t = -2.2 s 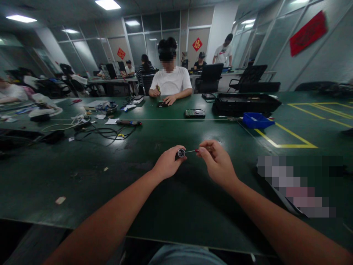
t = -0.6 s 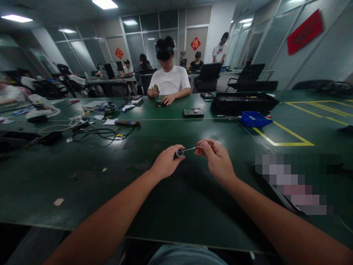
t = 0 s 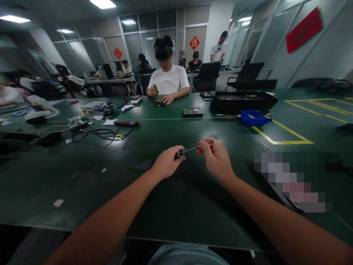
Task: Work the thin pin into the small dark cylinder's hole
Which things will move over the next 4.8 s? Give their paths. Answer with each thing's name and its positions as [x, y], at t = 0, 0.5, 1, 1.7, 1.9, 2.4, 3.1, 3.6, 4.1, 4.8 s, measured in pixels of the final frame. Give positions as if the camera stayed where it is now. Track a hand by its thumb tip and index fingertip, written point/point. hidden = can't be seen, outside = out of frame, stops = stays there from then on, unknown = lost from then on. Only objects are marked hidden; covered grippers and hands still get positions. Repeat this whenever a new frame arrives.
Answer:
thin metal pin tool with red handle: [197, 147] [195, 151] [201, 147] [197, 152] [207, 145] hidden hidden hidden hidden [195, 158]
small round connector insert: [181, 153] [180, 153] [181, 155] [185, 160] [186, 163] [186, 159] [183, 156] [184, 155] [184, 158] [179, 152]
left hand: [185, 158]/[186, 152] [184, 157]/[185, 152] [183, 159]/[185, 151] [182, 163]/[187, 155] [181, 161]/[185, 154] [178, 156]/[179, 150] [180, 157]/[182, 152] [186, 160]/[190, 152] [187, 162]/[192, 155] [183, 156]/[184, 149]
right hand: [202, 141]/[199, 144] [196, 149]/[194, 151] [207, 136]/[204, 142] [197, 146]/[196, 147] [200, 143]/[200, 149] [189, 159]/[188, 157] [187, 157]/[183, 156] [186, 155]/[187, 152] [186, 157]/[188, 153] [195, 146]/[192, 149]

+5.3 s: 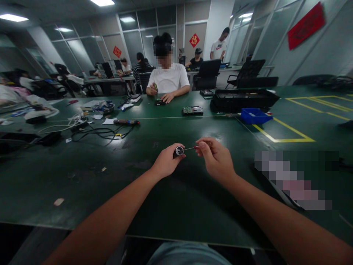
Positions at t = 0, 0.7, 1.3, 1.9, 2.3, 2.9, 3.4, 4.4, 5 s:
thin metal pin tool with red handle: [196, 147] [198, 145] [194, 150] [189, 150] [191, 150] [193, 149] [200, 145] [195, 146] [196, 146]
right hand: [200, 143]/[196, 143] [204, 137]/[200, 143] [195, 146]/[199, 152] [193, 154]/[187, 151] [193, 150]/[189, 146] [195, 150]/[192, 138] [206, 136]/[203, 141] [200, 141]/[198, 142] [202, 139]/[199, 142]

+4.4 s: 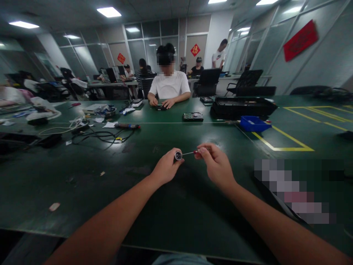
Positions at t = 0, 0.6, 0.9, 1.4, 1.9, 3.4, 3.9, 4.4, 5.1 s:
small round connector insert: [178, 156] [180, 158] [179, 157] [178, 156] [179, 158] hidden [186, 158] [185, 160] [178, 156]
left hand: [182, 160]/[182, 156] [183, 162]/[183, 160] [183, 161]/[182, 158] [182, 160]/[181, 158] [181, 163]/[182, 160] [181, 162]/[181, 160] [183, 162]/[184, 160] [186, 166]/[190, 162] [182, 161]/[182, 157]
right hand: [200, 148]/[198, 149] [202, 146]/[199, 149] [197, 149]/[198, 154] [199, 149]/[197, 148] [206, 143]/[202, 148] [190, 165]/[190, 164] [189, 159]/[185, 156] [187, 162]/[187, 157] [192, 153]/[190, 154]

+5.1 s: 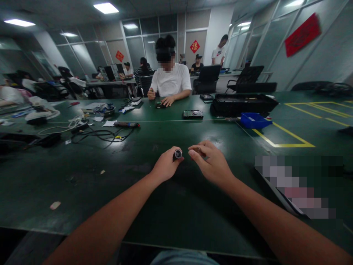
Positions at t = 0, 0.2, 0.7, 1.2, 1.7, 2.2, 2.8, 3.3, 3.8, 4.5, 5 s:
small round connector insert: [178, 154] [177, 153] [178, 154] [177, 154] [176, 153] [176, 153] [179, 155] [179, 154] [178, 155] [196, 160] hidden
right hand: [192, 150]/[189, 152] [199, 146]/[195, 146] [200, 146]/[196, 145] [193, 150]/[205, 162] [192, 156]/[191, 154] [193, 155]/[190, 148] [207, 139]/[203, 145] [195, 148]/[197, 151] [196, 150]/[194, 149] [207, 141]/[203, 145] [193, 158]/[199, 159]

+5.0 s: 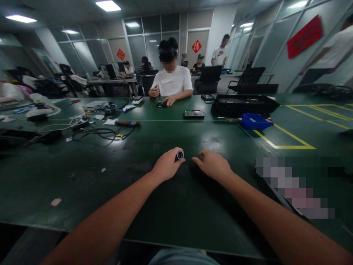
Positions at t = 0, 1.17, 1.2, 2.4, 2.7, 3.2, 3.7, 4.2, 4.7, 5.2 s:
small round connector insert: hidden [186, 156] [186, 156] [179, 154] stops
right hand: [194, 158]/[199, 159] [191, 157]/[186, 155] [190, 157]/[186, 155] [196, 149]/[195, 155] [203, 144]/[201, 141] [201, 145]/[199, 144] [196, 148]/[200, 153] [192, 154]/[197, 155] [195, 152]/[191, 151] [194, 152]/[190, 150]

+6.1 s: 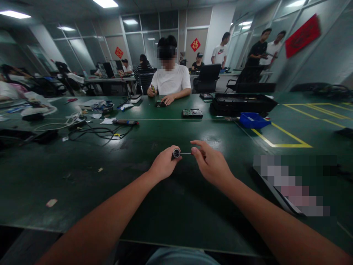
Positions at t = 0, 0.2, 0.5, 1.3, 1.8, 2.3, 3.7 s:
thin metal pin tool with red handle: [191, 153] [192, 153] [192, 153] [197, 149] [194, 152] [193, 152] [198, 149]
right hand: [193, 151]/[190, 143] [193, 154]/[190, 142] [193, 151]/[193, 144] [201, 142]/[199, 144] [193, 146]/[201, 156] [195, 146]/[192, 152] [203, 139]/[199, 145]

